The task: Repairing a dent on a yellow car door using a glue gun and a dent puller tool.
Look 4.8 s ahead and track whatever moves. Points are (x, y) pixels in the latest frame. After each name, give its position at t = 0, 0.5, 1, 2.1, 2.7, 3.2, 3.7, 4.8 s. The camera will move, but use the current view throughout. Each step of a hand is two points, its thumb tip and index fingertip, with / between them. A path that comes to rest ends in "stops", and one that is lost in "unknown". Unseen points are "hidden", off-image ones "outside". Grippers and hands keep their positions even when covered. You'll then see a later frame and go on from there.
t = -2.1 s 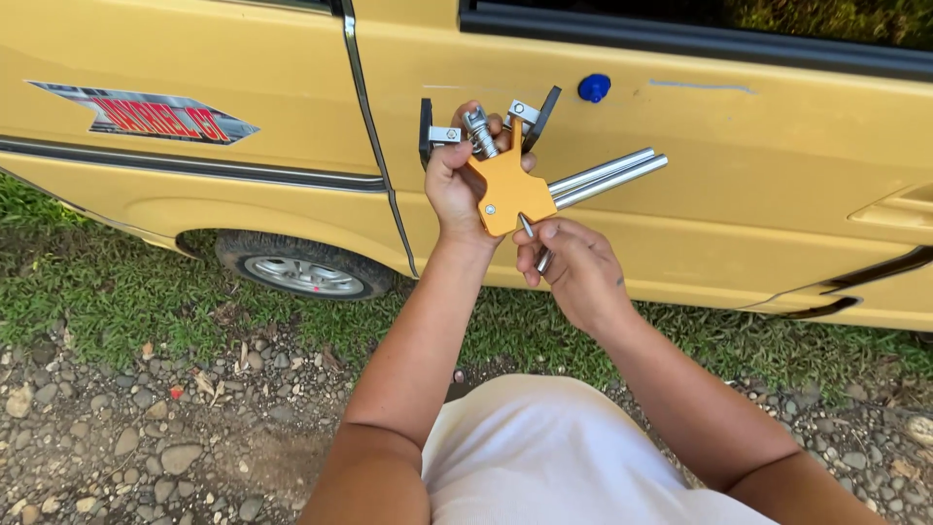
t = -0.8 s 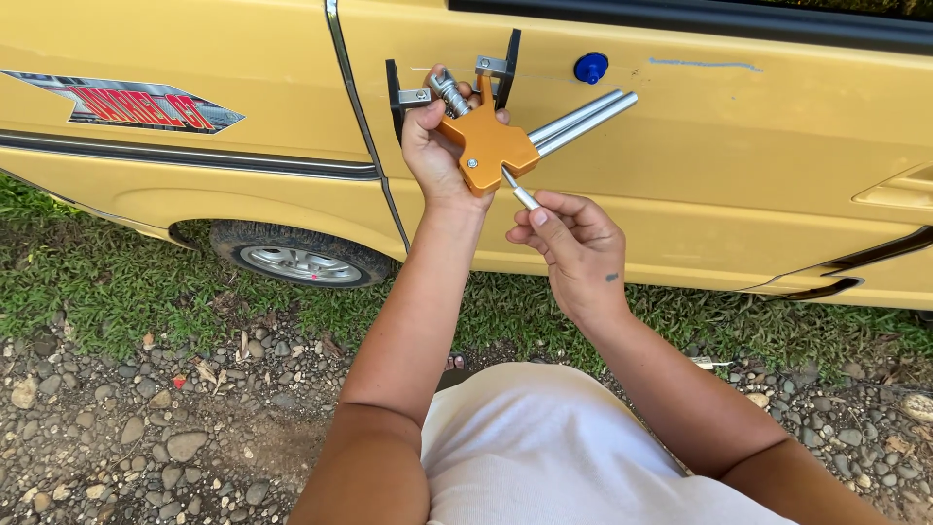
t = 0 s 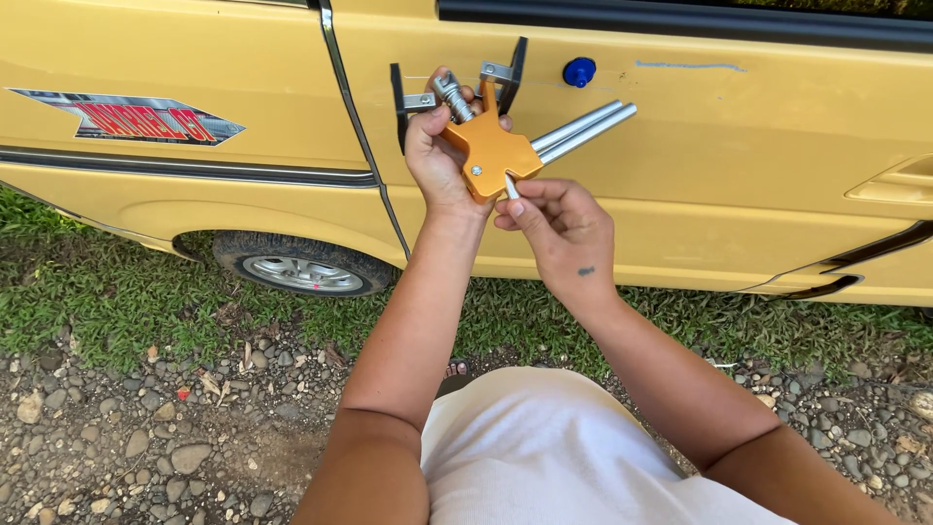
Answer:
orange dent puller tool: (494, 153) (500, 151) (503, 156) (464, 220) (534, 288) (540, 287) (480, 244) (442, 219)
silver threaded knob: hidden hidden hidden hidden hidden hidden (546, 294) (509, 251)
left hand: (442, 114)/(445, 72) (449, 112)/(457, 81) (452, 118)/(455, 79) (418, 189)/(430, 162) (496, 237)/(526, 215) (504, 241)/(526, 217) (429, 213)/(434, 177) (387, 201)/(376, 164)
right hand: (519, 203)/(524, 188) (518, 202)/(535, 188) (519, 199)/(531, 190) (502, 282)/(485, 249) (535, 209)/(505, 215) (560, 226)/(549, 230) (561, 284)/(537, 278) (525, 246)/(504, 249)

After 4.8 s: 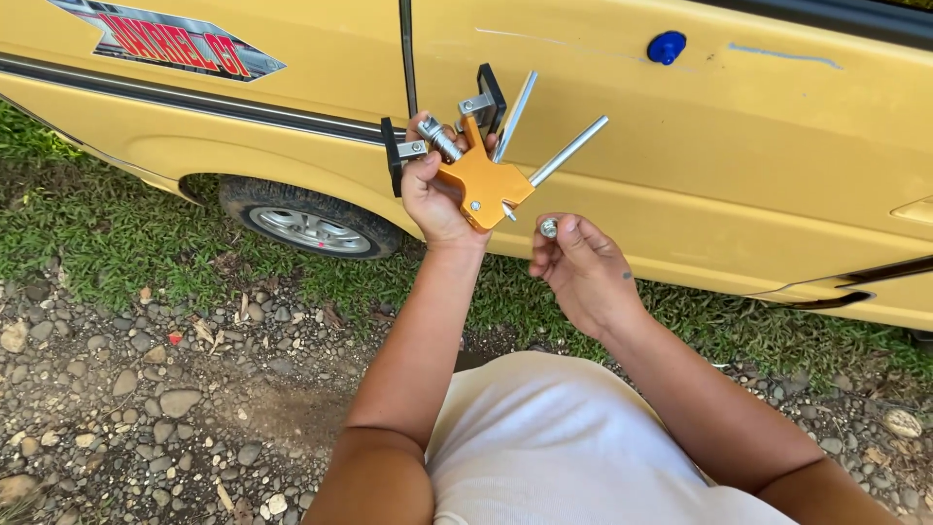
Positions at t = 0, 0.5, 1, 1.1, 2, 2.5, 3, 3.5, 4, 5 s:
orange dent puller tool: (485, 185) (488, 181) (494, 180) (495, 178) (496, 180) (501, 180) (518, 180) (518, 180) (520, 183) (562, 192)
silver threaded knob: (550, 227) (539, 217) (528, 215) (526, 216) (527, 217) (530, 217) (544, 216) (543, 217) (544, 221) (577, 231)
left hand: (433, 158)/(425, 118) (436, 154)/(426, 114) (446, 154)/(430, 110) (447, 154)/(431, 109) (453, 155)/(433, 110) (458, 156)/(440, 110) (476, 151)/(462, 103) (478, 150)/(463, 106) (480, 153)/(469, 113) (525, 151)/(525, 110)
right hand: (567, 225)/(544, 225) (550, 226)/(539, 212) (537, 229)/(536, 207) (540, 225)/(537, 207) (547, 218)/(535, 220) (542, 224)/(532, 214) (562, 218)/(548, 215) (563, 215)/(541, 221) (568, 215)/(541, 231) (592, 227)/(573, 234)

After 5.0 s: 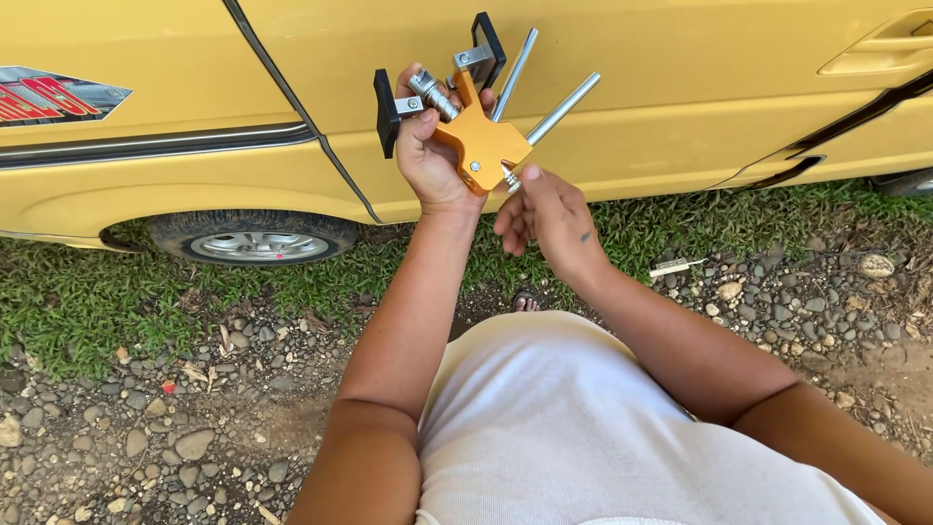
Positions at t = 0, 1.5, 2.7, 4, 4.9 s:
orange dent puller tool: (484, 146) (477, 145) (478, 152) (476, 158) (501, 172)
silver threaded knob: (512, 182) (506, 179) (501, 188) (497, 194) (516, 218)
left hand: (431, 114)/(418, 69) (425, 117)/(415, 68) (424, 121)/(421, 74) (423, 125)/(427, 80) (459, 134)/(472, 86)
right hand: (524, 174)/(510, 186) (523, 172)/(501, 198) (516, 181)/(497, 207) (517, 187)/(497, 211) (555, 168)/(555, 116)

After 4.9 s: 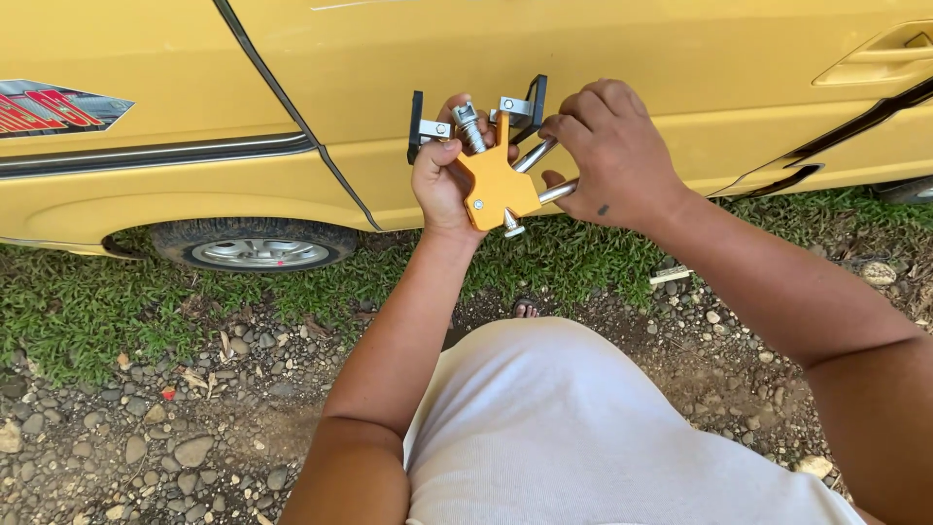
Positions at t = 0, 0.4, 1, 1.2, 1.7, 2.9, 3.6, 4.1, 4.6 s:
orange dent puller tool: (497, 184) (500, 182) (515, 138) (520, 106) (531, 78) (528, 76) (524, 79) stops
silver threaded knob: (513, 229) (520, 231) (524, 180) (530, 144) (544, 117) (536, 114) (527, 120) (526, 125) (532, 127)
left hand: (454, 147)/(467, 98) (459, 143)/(470, 108) (487, 93)/(495, 81) (489, 59)/(498, 55) (481, 28)/(496, 28) (503, 34)/(500, 39) (464, 28)/(450, 43) (462, 24)/(450, 30) (464, 27)/(453, 34)
right hand: (552, 178)/(551, 127) (563, 170)/(579, 165) (565, 154)/(566, 104) (575, 124)/(572, 73) (588, 101)/(580, 44) (581, 95)/(592, 8) (578, 110)/(589, 1) (573, 120)/(592, 5) (569, 124)/(593, 4)

